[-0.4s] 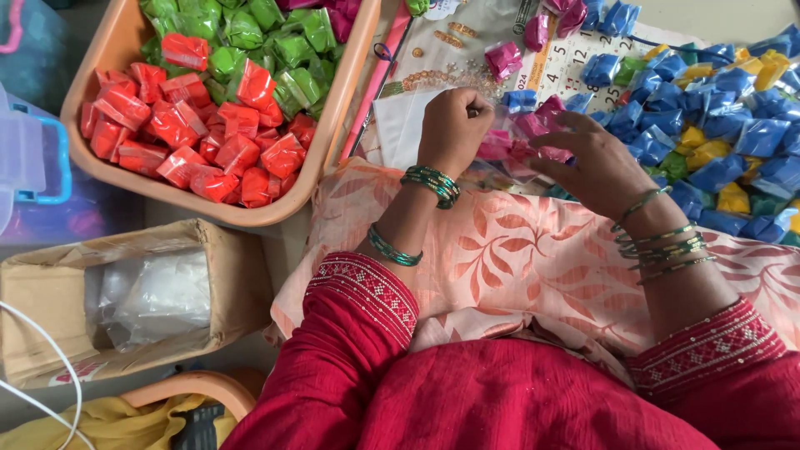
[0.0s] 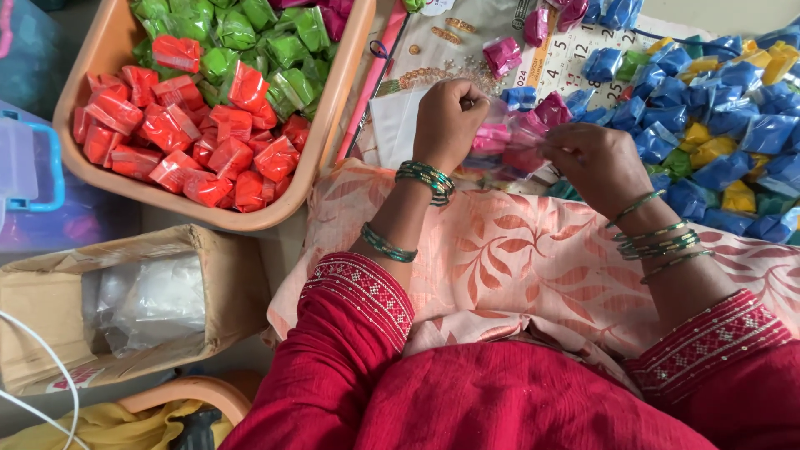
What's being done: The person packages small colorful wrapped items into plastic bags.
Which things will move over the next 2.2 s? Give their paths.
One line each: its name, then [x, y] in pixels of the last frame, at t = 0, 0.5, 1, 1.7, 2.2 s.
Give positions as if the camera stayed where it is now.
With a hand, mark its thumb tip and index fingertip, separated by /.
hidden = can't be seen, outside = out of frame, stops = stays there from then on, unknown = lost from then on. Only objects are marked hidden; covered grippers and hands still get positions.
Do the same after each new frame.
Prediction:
clear plastic bag of colorful wrapped items: [512, 138] [529, 135] stops
left hand: [486, 98]/[480, 106] [484, 93]/[482, 95] [459, 174]/[462, 170] [474, 156]/[492, 136] [485, 147]/[508, 100]
right hand: [547, 153]/[548, 142] [580, 128]/[581, 123] [572, 129]/[572, 123] stops

